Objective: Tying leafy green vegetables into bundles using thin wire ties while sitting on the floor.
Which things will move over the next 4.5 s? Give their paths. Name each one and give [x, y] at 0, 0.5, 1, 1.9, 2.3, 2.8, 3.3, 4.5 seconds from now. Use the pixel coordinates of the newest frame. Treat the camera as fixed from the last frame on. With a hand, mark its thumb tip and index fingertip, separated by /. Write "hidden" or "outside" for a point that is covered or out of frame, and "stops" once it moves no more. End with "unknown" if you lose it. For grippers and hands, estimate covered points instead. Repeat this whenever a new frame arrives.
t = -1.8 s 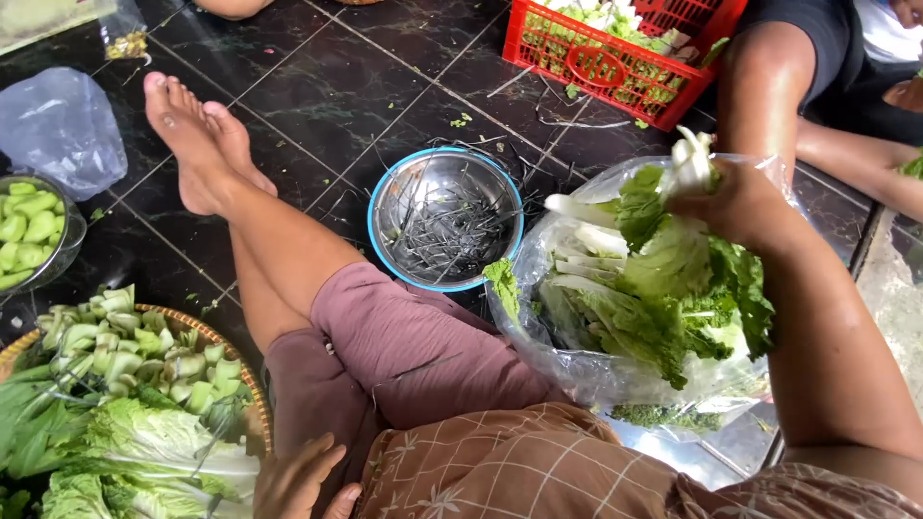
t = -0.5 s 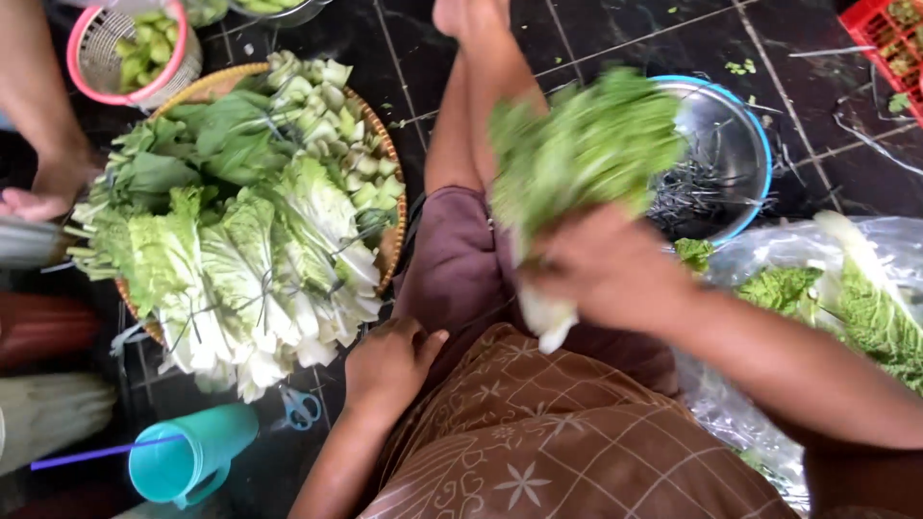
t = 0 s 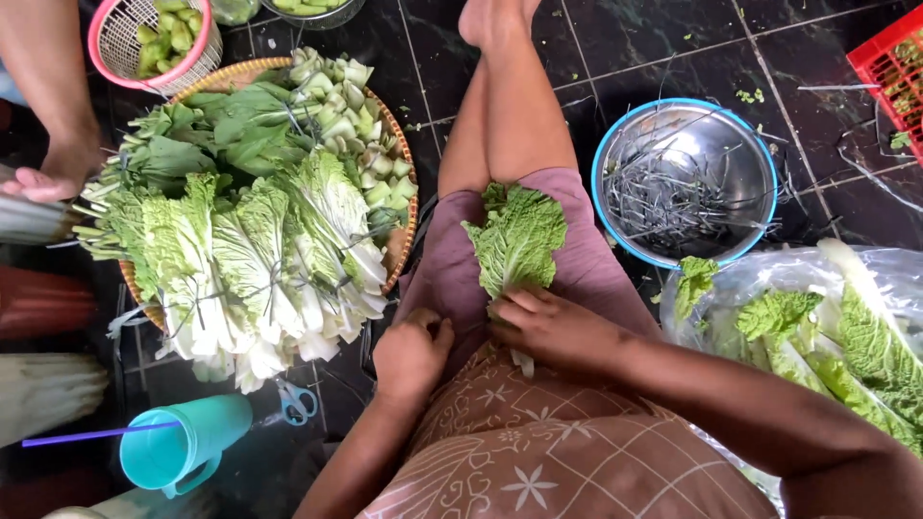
napa cabbage leaf bunch: [516, 267] [522, 266] [525, 258] [521, 258] [523, 257] [521, 258] [525, 253] [506, 248]
thin wire tie: hidden [467, 272] [533, 289] [524, 292] [519, 291] [527, 295] [536, 292] [493, 287]
left hand: [448, 321]/[437, 324] [473, 294]/[475, 292] [541, 288]/[542, 281] [526, 294]/[526, 291] [517, 291]/[519, 292] [515, 297]/[520, 299] [501, 299]/[509, 307] [511, 297]/[509, 300]
right hand: [508, 344]/[495, 332] [587, 289]/[587, 281] [543, 289]/[541, 292] [529, 300]/[531, 289] [529, 300]/[529, 292] [545, 300]/[541, 296] [572, 286]/[576, 292] [511, 302]/[510, 287]

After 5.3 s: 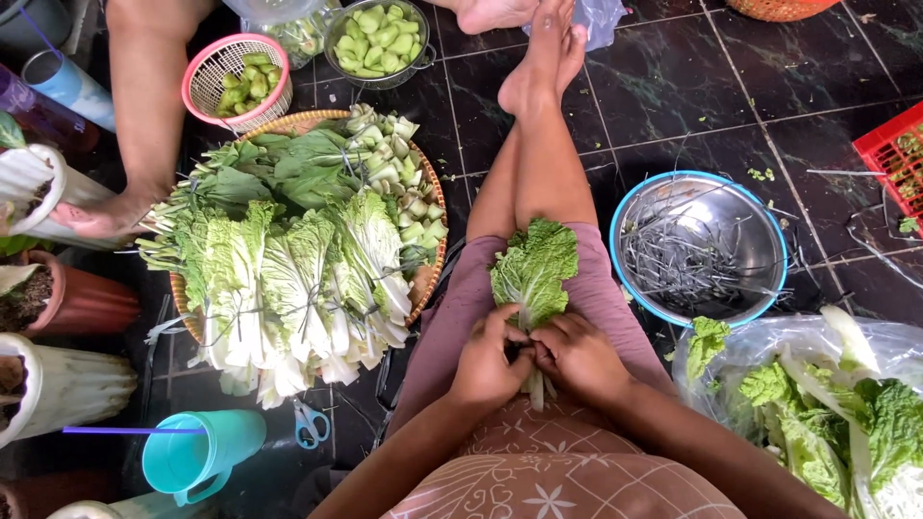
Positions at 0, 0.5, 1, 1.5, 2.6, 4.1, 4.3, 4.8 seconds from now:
napa cabbage leaf bunch: [535, 296] [539, 300] [539, 297] [538, 304] [310, 264] [324, 263] stops
thin wire tie: hidden hidden hidden hidden [842, 297] [577, 353] [623, 342] [623, 342]
left hand: [528, 355]/[517, 307] [526, 338]/[531, 336] [533, 347]/[527, 349] [556, 363]/[517, 338] [373, 312]/[326, 289] [474, 367]/[474, 358] [451, 406]/[457, 314] [451, 337]/[454, 312]
right hand: [535, 341]/[538, 340] [542, 346]/[540, 339] [541, 345]/[539, 339] [559, 337]/[559, 322] [830, 317]/[823, 302] [627, 357]/[614, 352] [722, 363]/[700, 340] [870, 341]/[874, 341]

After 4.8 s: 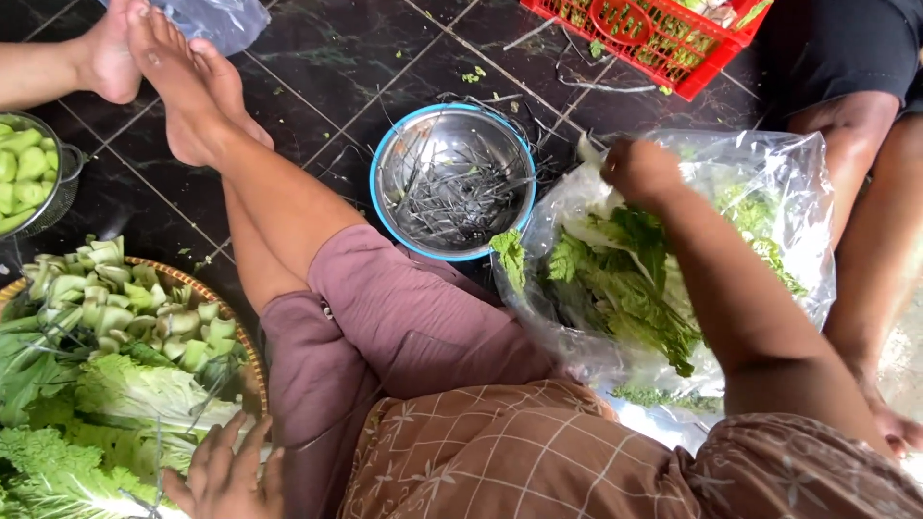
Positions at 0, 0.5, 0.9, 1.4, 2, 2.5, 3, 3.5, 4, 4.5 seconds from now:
ragged napa cabbage leaf bunch: [671, 195] [684, 160] [671, 227] [684, 246] [689, 206] [658, 209] [570, 221] [303, 370] [292, 375] [303, 376]
thin wire tie: [397, 353] [397, 353] [397, 353] [397, 353] [397, 353] hidden hidden hidden [299, 426] [290, 423]
left hand: [281, 445]/[266, 421] [249, 450]/[240, 407] [244, 453]/[198, 441] [272, 445]/[241, 424] [274, 444]/[247, 425] [256, 455]/[231, 435] [262, 462]/[243, 438] [287, 448]/[283, 476] [283, 453]/[283, 472] [275, 417]/[277, 413]
right hand: [605, 175]/[608, 171] [611, 159]/[630, 136] [602, 228]/[611, 226] [611, 238]/[624, 226] [623, 212]/[639, 215] [617, 202]/[632, 177] [550, 204]/[537, 164] [330, 417]/[325, 419] [314, 424]/[307, 420] [323, 429]/[310, 416]

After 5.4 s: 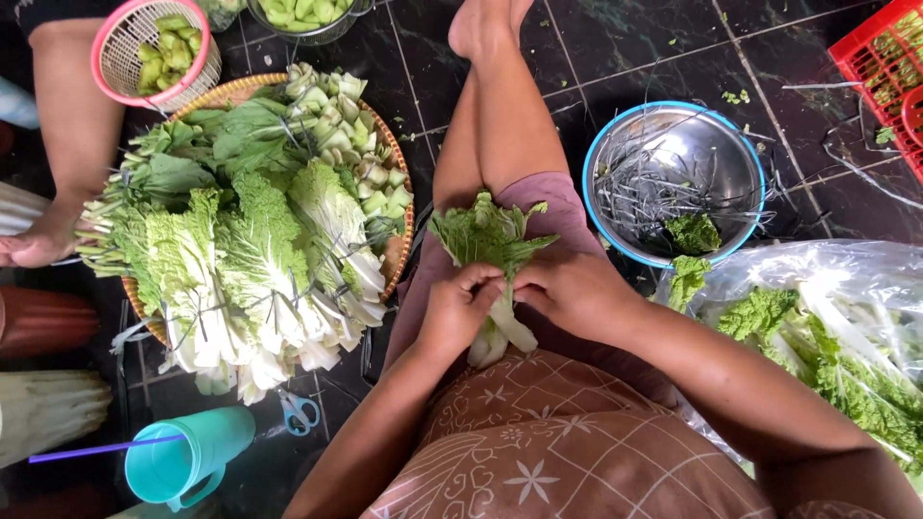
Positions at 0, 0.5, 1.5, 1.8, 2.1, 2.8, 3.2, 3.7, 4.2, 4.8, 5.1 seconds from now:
thin wire tie: [505, 285] [498, 281] [505, 295] [495, 293] [496, 291] [516, 290] [518, 300] [495, 291] [494, 300] [494, 298] [489, 304]
left hand: [503, 282]/[502, 274] [501, 287]/[504, 288] [499, 297]/[503, 295] [489, 292]/[492, 290] [489, 289]/[496, 289] [481, 297]/[489, 306] [496, 298]/[493, 298] [498, 300]/[499, 308] [486, 289]/[493, 306] [493, 297]/[489, 297] [486, 312]/[465, 282]
right hand: [519, 294]/[517, 290] [493, 271]/[484, 254] [508, 299]/[508, 285] [504, 301]/[504, 298] [505, 295]/[500, 286] [549, 281]/[551, 288] [555, 287]/[551, 293] [494, 272]/[486, 257] [503, 308]/[507, 306] [491, 305]/[496, 292] [490, 303]/[492, 296]

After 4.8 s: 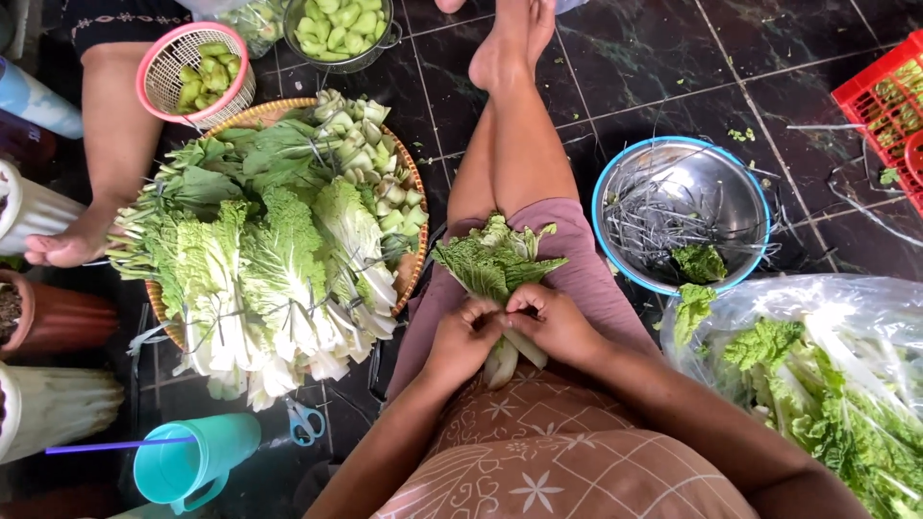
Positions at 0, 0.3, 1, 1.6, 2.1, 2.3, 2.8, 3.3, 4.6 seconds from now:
ragged napa cabbage leaf bunch: [499, 288] [496, 289] [495, 289] [492, 290] [483, 288] [461, 288] [206, 244] [245, 259] [313, 234]
left hand: [503, 312]/[499, 313] [495, 327]/[476, 297] [494, 326]/[486, 309] [493, 327]/[494, 323] [525, 342]/[480, 294] [514, 336]/[467, 284] [285, 324]/[209, 301] [272, 321]/[231, 299] [401, 292]/[393, 271]
right hand: [500, 321]/[505, 308] [500, 319]/[502, 312] [507, 328]/[505, 324] [514, 318]/[512, 320] [524, 312]/[516, 299] [519, 321]/[507, 298] [566, 300]/[555, 267] [732, 263]/[733, 245] [740, 285]/[745, 278]

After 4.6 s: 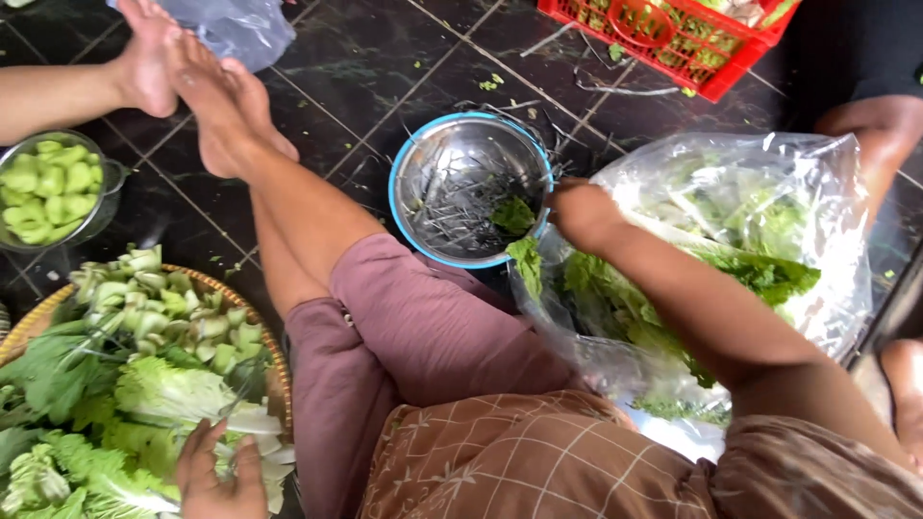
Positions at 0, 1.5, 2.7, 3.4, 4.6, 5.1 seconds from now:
handful of cabbage leaves: hidden hidden hidden [685, 220] [700, 164] [693, 255]
thin wire tie: [548, 195] [378, 390] [393, 355] stops
left hand: [249, 439]/[225, 426] [325, 453]/[339, 440] [317, 457]/[307, 421] [320, 472]/[272, 435] [337, 461]/[302, 425] [338, 456]/[308, 423]
right hand: [549, 218]/[550, 208] [477, 318]/[452, 328] [531, 136]/[549, 115] [648, 224]/[659, 224] [699, 174]/[703, 163] [612, 266]/[640, 246]

